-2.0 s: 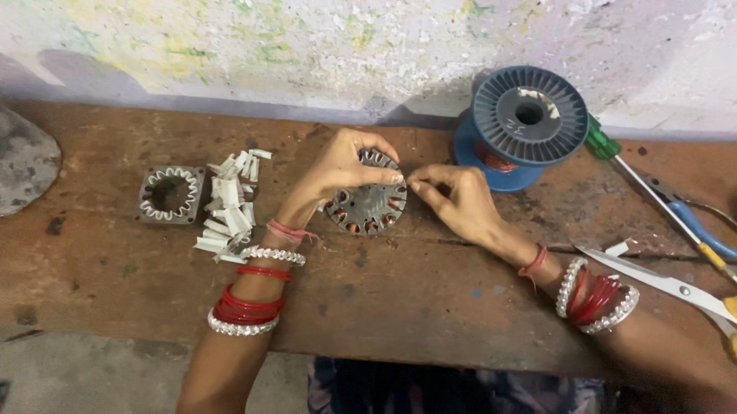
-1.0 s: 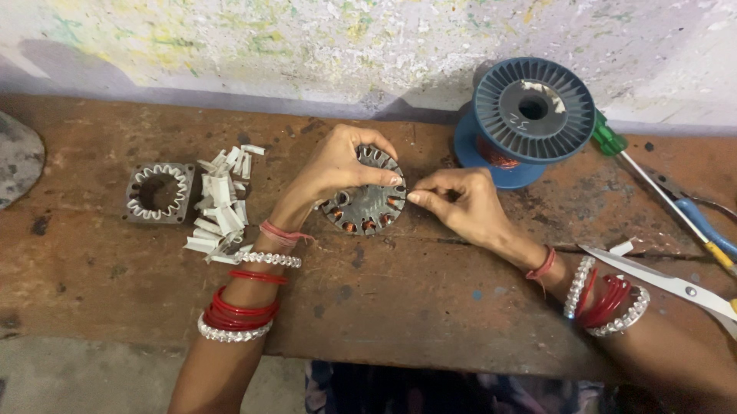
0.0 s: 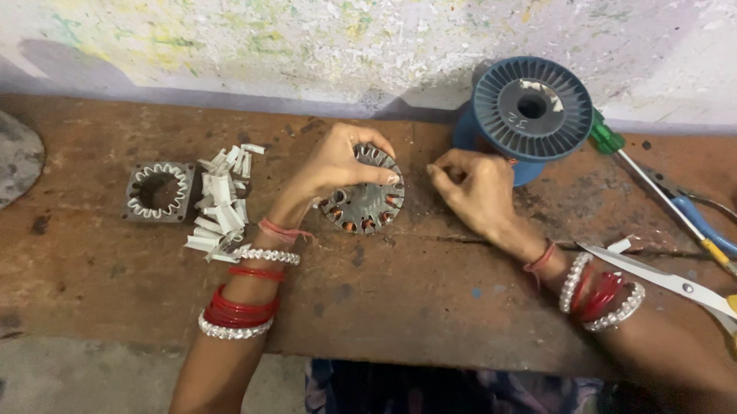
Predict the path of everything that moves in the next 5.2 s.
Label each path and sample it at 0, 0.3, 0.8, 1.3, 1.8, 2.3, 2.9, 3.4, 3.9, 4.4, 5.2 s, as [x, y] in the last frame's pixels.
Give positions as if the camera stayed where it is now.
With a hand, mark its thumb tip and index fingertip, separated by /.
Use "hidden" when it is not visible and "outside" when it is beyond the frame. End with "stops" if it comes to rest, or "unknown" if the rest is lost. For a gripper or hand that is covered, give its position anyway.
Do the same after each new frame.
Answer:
right hand: [434, 167]/[435, 167] [434, 183]/[433, 145] [415, 192]/[408, 181] [418, 179]/[418, 168] [418, 170]/[418, 161] [428, 187]/[412, 160] [411, 199]/[407, 173] [416, 185]/[414, 176] [441, 178]/[432, 154] [413, 192]/[408, 175] [433, 162]/[433, 155]

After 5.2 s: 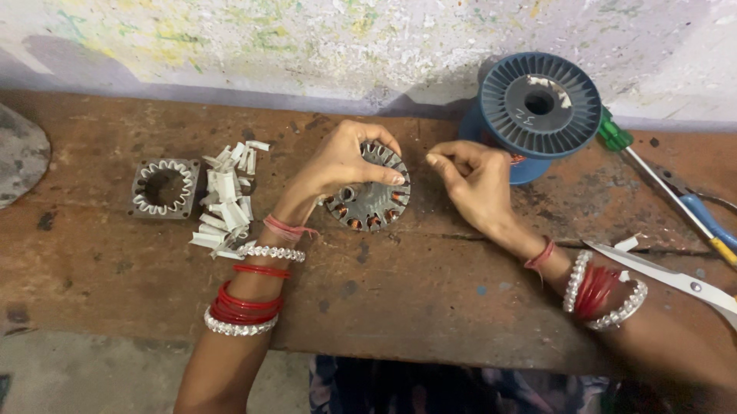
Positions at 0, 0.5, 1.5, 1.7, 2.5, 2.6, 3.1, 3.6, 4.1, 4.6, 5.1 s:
right hand: [436, 159]/[436, 152] [426, 197]/[409, 143] [416, 174]/[418, 166] [423, 169]/[424, 160] [414, 185]/[413, 178] [419, 173]/[418, 167] [440, 179]/[434, 138] [416, 189]/[411, 177] [446, 156]/[443, 153] [419, 185]/[413, 158] [428, 167]/[428, 161]

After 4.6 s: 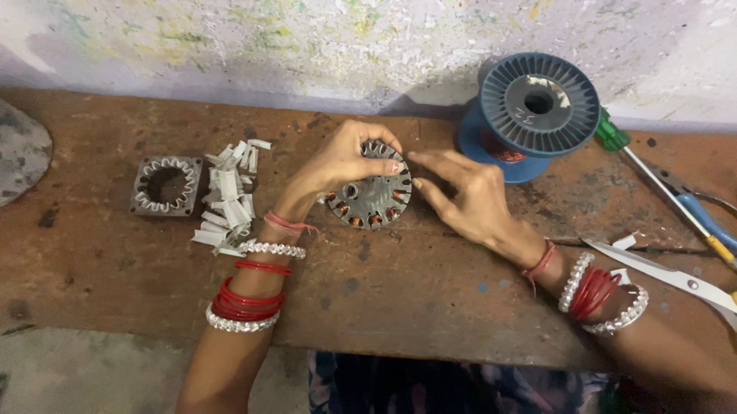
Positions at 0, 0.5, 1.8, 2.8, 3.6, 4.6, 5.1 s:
left hand: [397, 173]/[399, 155] [400, 176]/[399, 155] [391, 153]/[393, 142] [391, 160]/[388, 148] [396, 173]/[392, 147] [387, 148]/[379, 137] [386, 154]/[382, 153]
right hand: [420, 182]/[414, 156] [429, 165]/[429, 158] [438, 180]/[437, 165] [416, 184]/[413, 168] [420, 172]/[419, 165] [443, 174]/[425, 171] [443, 174]/[428, 171]

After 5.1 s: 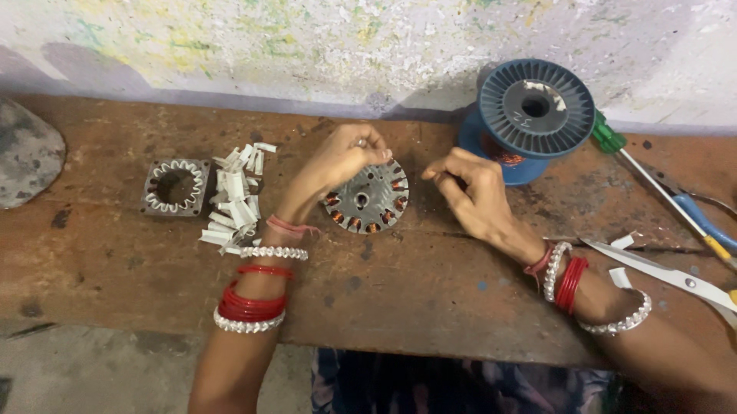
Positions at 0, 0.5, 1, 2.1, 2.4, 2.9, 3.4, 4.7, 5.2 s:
round slotted metal stator with copper windings: [366, 191] [365, 191] [368, 189] [367, 191] [367, 190] [364, 190] [363, 190] [363, 187] [390, 195]
left hand: [389, 157]/[385, 157] [400, 181]/[399, 163] [397, 186]/[394, 153] [394, 186]/[398, 156] [394, 186]/[398, 157] [393, 180]/[396, 161] [392, 180]/[395, 160] [391, 160]/[394, 143] [511, 97]/[492, 42]
right hand: [445, 177]/[431, 174] [441, 190]/[435, 152] [415, 180]/[408, 159] [413, 164]/[410, 160] [423, 170]/[413, 163] [421, 181]/[419, 176] [418, 178]/[412, 169] [429, 187]/[424, 178] [492, 136]/[543, 56]

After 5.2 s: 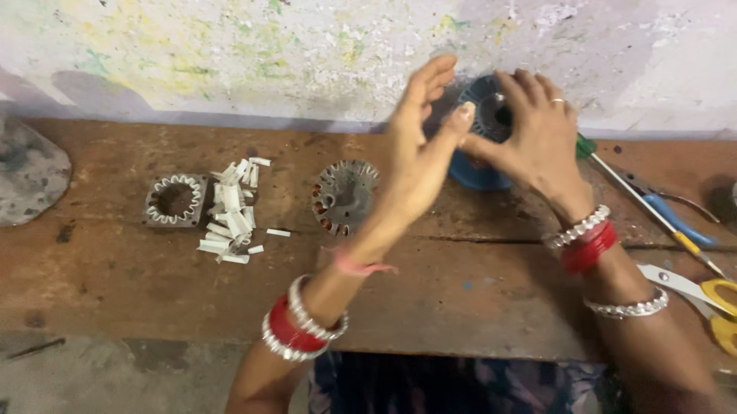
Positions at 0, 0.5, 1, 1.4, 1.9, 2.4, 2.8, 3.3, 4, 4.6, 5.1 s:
blue spool of copper wire: [497, 131] [499, 130] [508, 100] [538, 94] [555, 126] [545, 170] [543, 94] [481, 129] stops
left hand: [467, 109]/[448, 61] [427, 115]/[412, 99] [406, 126]/[479, 122] [480, 152]/[493, 172] [470, 159]/[483, 158] [490, 167]/[492, 167] [474, 153]/[477, 158] [460, 179]/[456, 180] [441, 202]/[451, 186] [397, 160]/[395, 153] [384, 178]/[384, 165]
right hand: [460, 144]/[502, 71] [501, 141]/[528, 63] [589, 75]/[536, 64] [537, 100]/[593, 31] [653, 81]/[565, 64] [567, 172]/[547, 105] [648, 75]/[578, 46] [453, 160]/[502, 88] [467, 160]/[462, 127] [418, 191]/[400, 169] [405, 193]/[402, 185]

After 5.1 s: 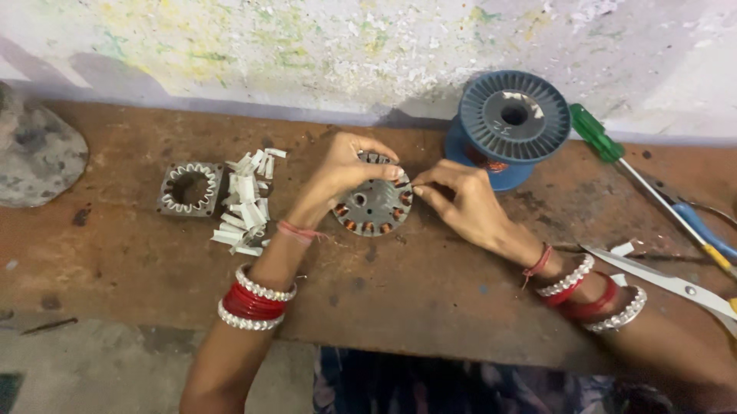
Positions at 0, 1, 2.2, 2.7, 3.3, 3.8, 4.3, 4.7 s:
right hand: [420, 191]/[417, 183] [433, 186]/[425, 161] [444, 157]/[440, 153] [416, 185]/[409, 163] [418, 170]/[416, 162] [439, 181]/[421, 182] [434, 185]/[406, 158] [422, 177]/[419, 164]

